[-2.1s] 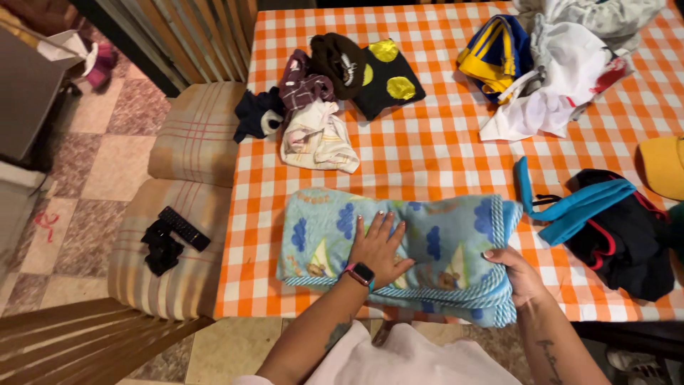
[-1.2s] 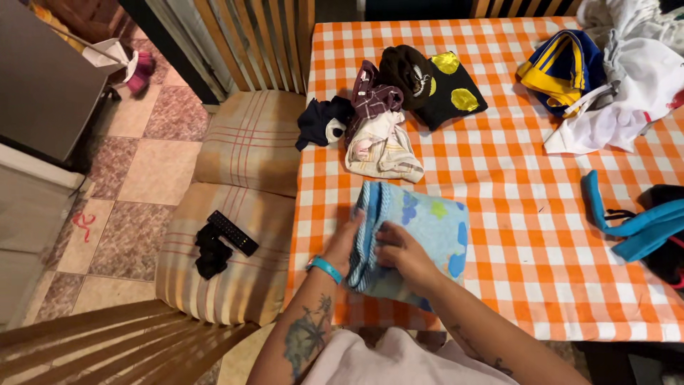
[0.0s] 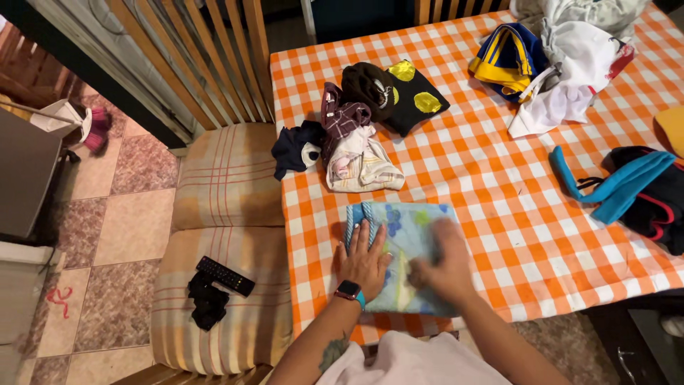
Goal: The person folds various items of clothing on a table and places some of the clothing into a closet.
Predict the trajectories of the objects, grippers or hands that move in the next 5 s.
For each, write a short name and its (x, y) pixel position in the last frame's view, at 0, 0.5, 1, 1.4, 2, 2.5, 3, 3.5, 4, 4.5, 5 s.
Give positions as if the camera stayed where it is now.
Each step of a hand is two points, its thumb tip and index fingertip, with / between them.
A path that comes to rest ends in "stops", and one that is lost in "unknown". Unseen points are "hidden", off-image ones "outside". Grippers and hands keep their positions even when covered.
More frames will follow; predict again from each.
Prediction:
light blue teddy bear baby blanket: (404, 257) (395, 254) (465, 324) outside outside outside outside outside outside outside outside
left hand: (390, 256)/(384, 227) (368, 257)/(367, 241) (437, 313)/(433, 275) outside outside outside outside outside outside outside outside
right hand: (416, 266)/(435, 225) (468, 244)/(429, 243) (491, 277)/(457, 246) outside outside outside outside outside outside outside outside

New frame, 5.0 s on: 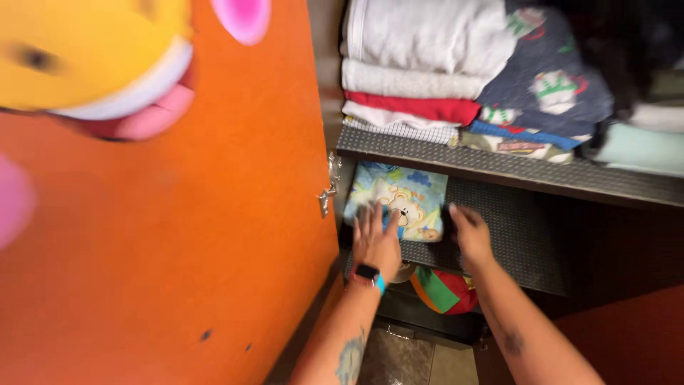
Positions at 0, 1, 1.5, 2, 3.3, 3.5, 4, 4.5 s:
light blue teddy bear baby blanket: (398, 201) (401, 230) (401, 230) hidden hidden hidden hidden hidden
light blue shirt: hidden hidden hidden hidden outside outside (26, 367) outside
left hand: (394, 238)/(400, 213) outside outside outside outside outside outside outside
right hand: (451, 204)/(458, 208) outside outside outside outside outside outside outside

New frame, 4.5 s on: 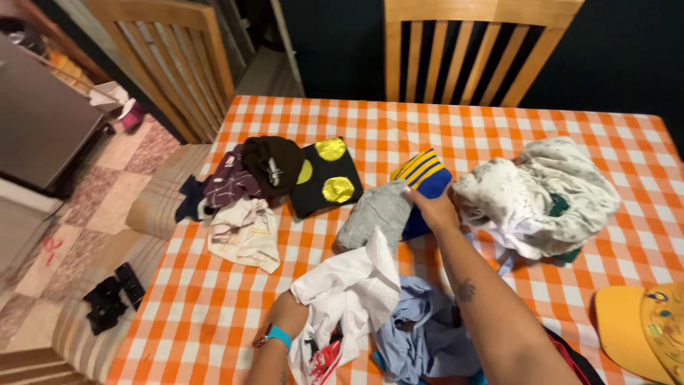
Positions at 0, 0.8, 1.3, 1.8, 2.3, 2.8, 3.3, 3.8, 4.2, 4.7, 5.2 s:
white shirt with red print: (342, 305) (422, 323) (390, 305) stops
gray drawstring shorts: (376, 216) (419, 214) (247, 338) (207, 339) (155, 343) (131, 348) (136, 361) (189, 371) (178, 377) (183, 379) outside
blue shorts with yellow stripes: (423, 184) (414, 119) (224, 289) (127, 345) (127, 345) (219, 317) (282, 295) stops
left hand: (307, 278)/(323, 272) (360, 269)/(388, 262) (243, 298)/(248, 277) (224, 315)/(228, 311) (167, 332)/(199, 332) (138, 332)/(153, 323) (174, 356)/(185, 325) (157, 340)/(167, 322) (155, 368)/(146, 348) (151, 372)/(167, 358) (107, 335)/(97, 323)
right hand: (405, 189)/(447, 179) (463, 219)/(442, 194) (279, 330)/(297, 296) (234, 348)/(240, 329) (208, 374)/(207, 335) (252, 338)/(243, 315) (168, 349)/(200, 327) (267, 367)/(289, 359) (282, 379)/(309, 371) outside (249, 354)/(246, 346)

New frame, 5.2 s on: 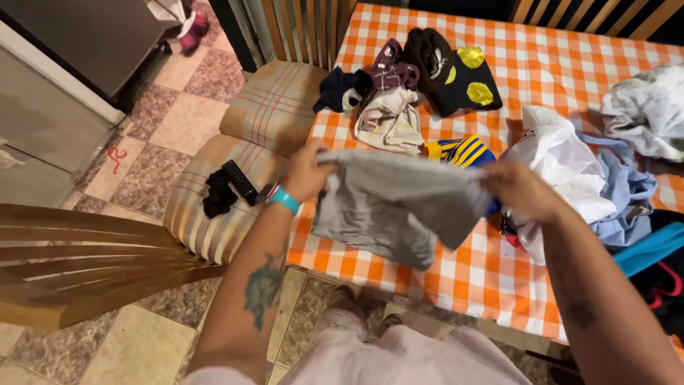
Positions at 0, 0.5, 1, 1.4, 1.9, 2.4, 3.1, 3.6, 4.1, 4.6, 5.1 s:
gray drawstring shorts: (398, 203) (378, 154) (372, 200) (373, 185) (374, 197) (370, 203) (372, 220) stops
left hand: (338, 167)/(332, 155) (305, 177)/(325, 166) (308, 230)/(309, 229) (360, 220)/(363, 192) (332, 171)/(328, 158) (324, 169)/(323, 161) (324, 232)/(329, 223) (332, 233)/(324, 226) (369, 245)/(379, 215) (367, 246)/(379, 217) (374, 243)/(381, 213)
right hand: (484, 184)/(472, 181) (468, 201)/(455, 188) (414, 274)/(419, 272) (368, 216)/(389, 192) (415, 209)/(419, 209) (396, 151)/(408, 136) (435, 236)/(434, 231) (435, 233)/(434, 233) (383, 174)/(413, 195) (396, 189)/(402, 179) (424, 187)/(423, 181)

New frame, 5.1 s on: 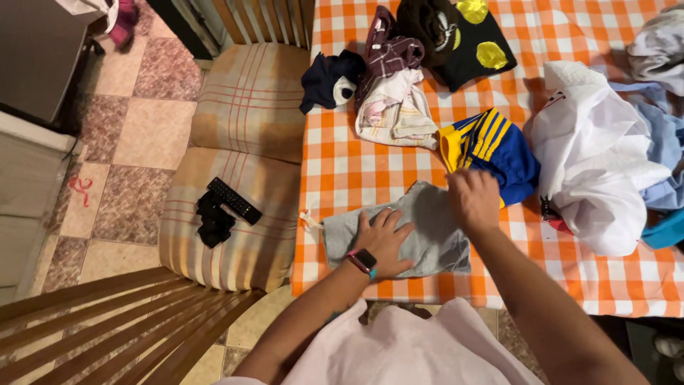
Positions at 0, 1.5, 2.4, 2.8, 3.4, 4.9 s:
gray drawstring shorts: (401, 235) (409, 228) (396, 231) (396, 232) (395, 237) (351, 248)
left hand: (413, 266)/(412, 227) (422, 190)/(419, 178) (432, 267)/(426, 224) (364, 229)/(362, 203) (333, 236)/(330, 216) (360, 216)/(369, 223)
right hand: (453, 187)/(451, 180) (449, 199)/(453, 190) (412, 230)/(421, 196) (418, 224)/(437, 193) (439, 207)/(436, 194) (365, 255)/(366, 221)

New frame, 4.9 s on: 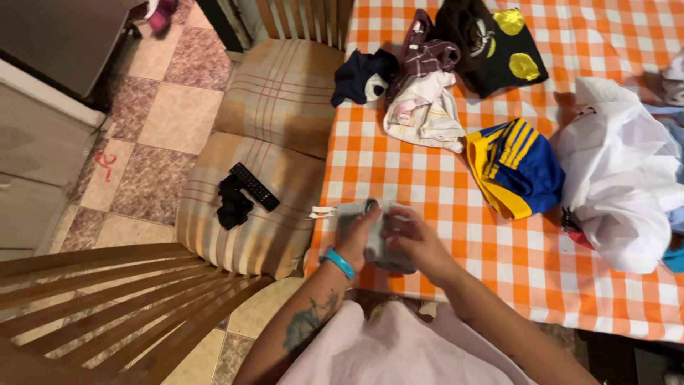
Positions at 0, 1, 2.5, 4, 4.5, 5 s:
gray drawstring shorts: (374, 235) (366, 225) (378, 170) (372, 168) stops
blue shorts with yellow stripes: (514, 168) (514, 168) (515, 164) (473, 246) (472, 242) (467, 236)
left hand: (387, 204)/(393, 214) (370, 235)/(370, 205) (369, 176)/(355, 174) (423, 248)/(392, 244) (396, 251)/(404, 223) (405, 255)/(399, 247)
right hand: (387, 243)/(391, 211) (361, 256)/(373, 207) (495, 193)/(529, 150) (509, 265)/(521, 251) (440, 288)/(440, 261) (455, 258)/(449, 261)

